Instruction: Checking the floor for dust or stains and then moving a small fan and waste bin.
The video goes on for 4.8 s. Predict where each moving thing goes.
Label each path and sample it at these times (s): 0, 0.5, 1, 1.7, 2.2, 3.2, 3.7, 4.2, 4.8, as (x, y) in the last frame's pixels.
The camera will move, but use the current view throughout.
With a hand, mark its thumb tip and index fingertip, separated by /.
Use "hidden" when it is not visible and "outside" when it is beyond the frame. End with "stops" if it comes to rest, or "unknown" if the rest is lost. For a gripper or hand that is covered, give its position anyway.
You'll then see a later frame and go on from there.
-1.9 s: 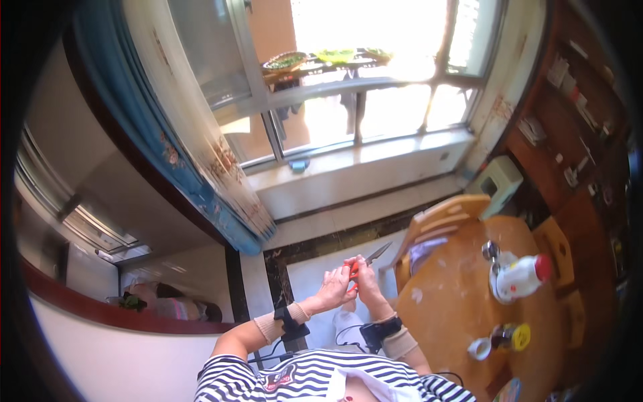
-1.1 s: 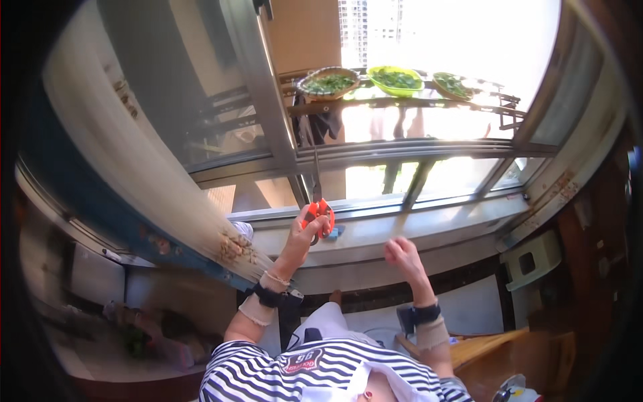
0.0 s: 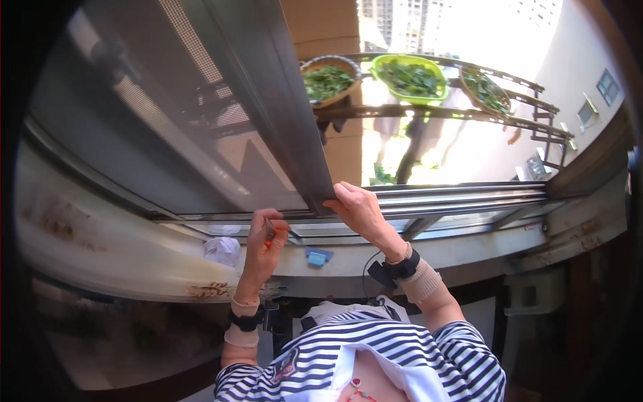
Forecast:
orange-handled scissors: (269, 236) (317, 213) (342, 212) (337, 217) (371, 224) (438, 208) (468, 201) (441, 230) hidden
sliding mesh window screen: (186, 111) (215, 135) (230, 148) (213, 126) (232, 125) (329, 128) (378, 120) (366, 105) (366, 105)
sliding mesh window screen: (598, 156) (598, 156) (619, 157) (607, 167) (570, 157) (583, 169) (606, 168) (582, 146) (582, 146)
left hand: (285, 229)/(288, 227) (329, 212)/(323, 197) (349, 208)/(342, 198) (348, 219)/(343, 199) (374, 220)/(382, 199) (433, 211)/(441, 187) (468, 204)/(474, 184) (437, 233)/(444, 224) (370, 296)/(376, 292)
right hand: (329, 203)/(341, 197) (557, 155)/(563, 158) (587, 169)/(589, 173) (545, 169)/(556, 171) (530, 166)/(544, 169) (526, 164)/(540, 168) (515, 163)/(529, 162) (497, 208)/(506, 197) (373, 277)/(371, 270)

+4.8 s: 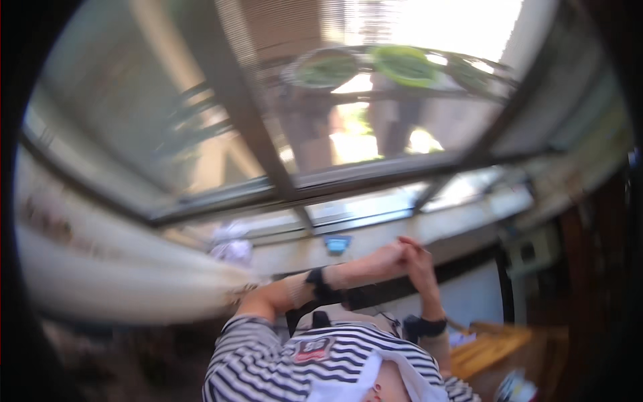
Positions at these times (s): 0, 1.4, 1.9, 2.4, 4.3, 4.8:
left hand: (406, 263)/(409, 259) outside outside outside unknown
right hand: (407, 245)/(401, 240) outside outside outside unknown

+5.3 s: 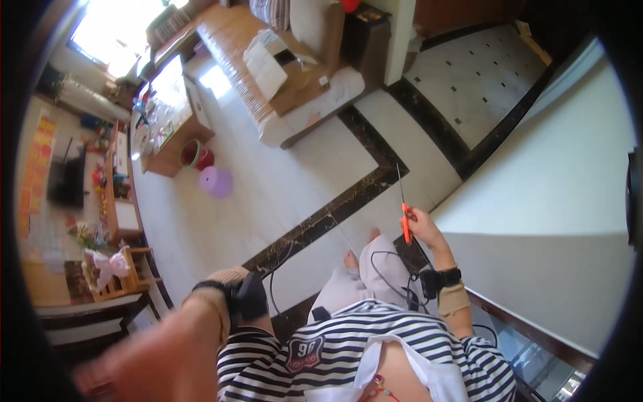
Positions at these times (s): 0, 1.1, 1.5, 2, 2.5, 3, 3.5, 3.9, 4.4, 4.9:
orange-handled scissors: (405, 212) (363, 199) (359, 188) (357, 195) (355, 197) (359, 198) (359, 193) (357, 193) (354, 197) (353, 198)
right hand: (401, 217)/(400, 214) (362, 202)/(368, 193) (360, 191)/(366, 183) (355, 199)/(363, 189) (355, 202)/(361, 192) (359, 202)/(365, 194) (358, 195)/(365, 190) (355, 195)/(362, 190) (353, 200)/(359, 193) (352, 200)/(359, 194)

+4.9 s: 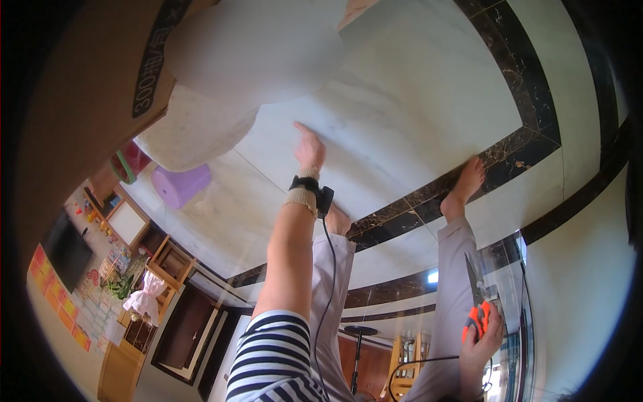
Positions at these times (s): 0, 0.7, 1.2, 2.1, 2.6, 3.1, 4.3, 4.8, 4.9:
orange-handled scissors: (478, 310) (481, 308) (476, 307) (483, 310) (481, 310) (484, 312) (495, 284) (465, 272) (438, 274)
left hand: (312, 142)/(295, 120) (329, 152)/(306, 137) (306, 141)/(285, 128) (324, 152)/(304, 138) (315, 151)/(294, 136) (339, 153)/(321, 137) (340, 165)/(334, 161) (278, 203)/(285, 207) (240, 218)/(248, 221)
right hand: (475, 328)/(492, 303) (475, 328)/(494, 302) (472, 327)/(490, 301) (480, 328)/(497, 303) (479, 328)/(494, 303) (481, 331)/(496, 305) (498, 307)/(507, 276) (468, 288)/(474, 265) (442, 287)/(447, 265)

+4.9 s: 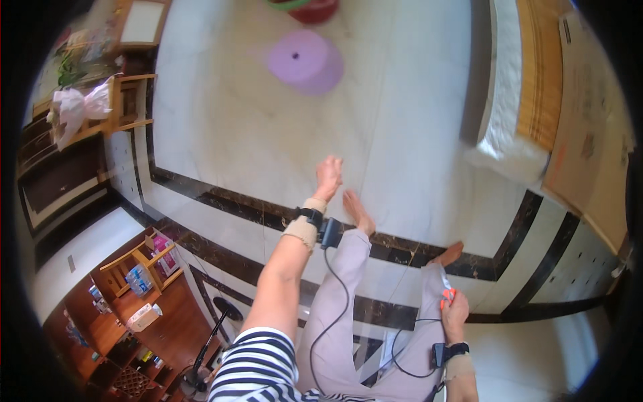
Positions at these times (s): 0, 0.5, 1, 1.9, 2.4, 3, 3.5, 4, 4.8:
orange-handled scissors: (448, 292) (366, 236) (365, 202) (322, 209) (329, 242) (331, 234) (331, 235) (339, 236) (344, 237)
left hand: (341, 158)/(337, 164) (279, 31)/(277, 42) outside (322, 161)/(328, 148) (342, 158)/(332, 156) (365, 169)/(367, 149) (393, 170)/(396, 150) (387, 185)/(404, 179) (395, 177)/(414, 169)
right hand: (447, 301)/(457, 289) (368, 248)/(377, 230) (366, 217)/(378, 201) (316, 215)/(327, 212) (326, 246)/(333, 242) (326, 237)/(332, 235) (328, 240)/(335, 238) (334, 240)/(341, 240) (341, 241)/(345, 241)

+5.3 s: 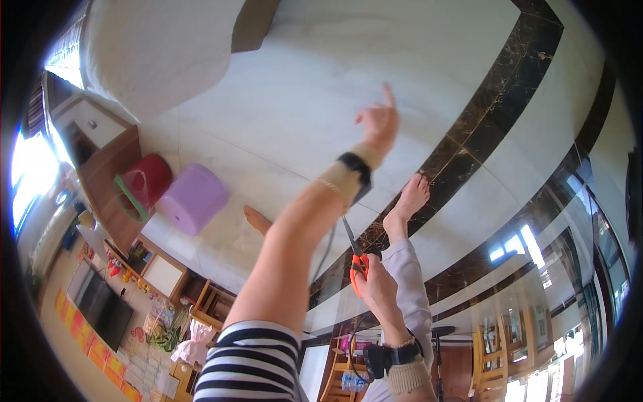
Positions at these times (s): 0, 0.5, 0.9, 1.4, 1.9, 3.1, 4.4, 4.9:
orange-handled scissors: (359, 259) (362, 251) (364, 252) (371, 245) (403, 229) (369, 253) (352, 264) (354, 262)
left hand: (380, 122)/(379, 86) (324, 140)/(325, 106) (382, 114)/(388, 83) (342, 93)/(331, 54) (361, 53)/(348, 18) (316, 146)/(314, 112) (303, 125)/(300, 94) (303, 148)/(291, 119)
right hand: (357, 269)/(370, 258) (361, 264)/(375, 251) (363, 263)/(376, 249) (372, 259)/(386, 245) (403, 244)/(418, 226) (367, 265)/(379, 251) (351, 274)/(360, 261) (352, 272)/(362, 259)

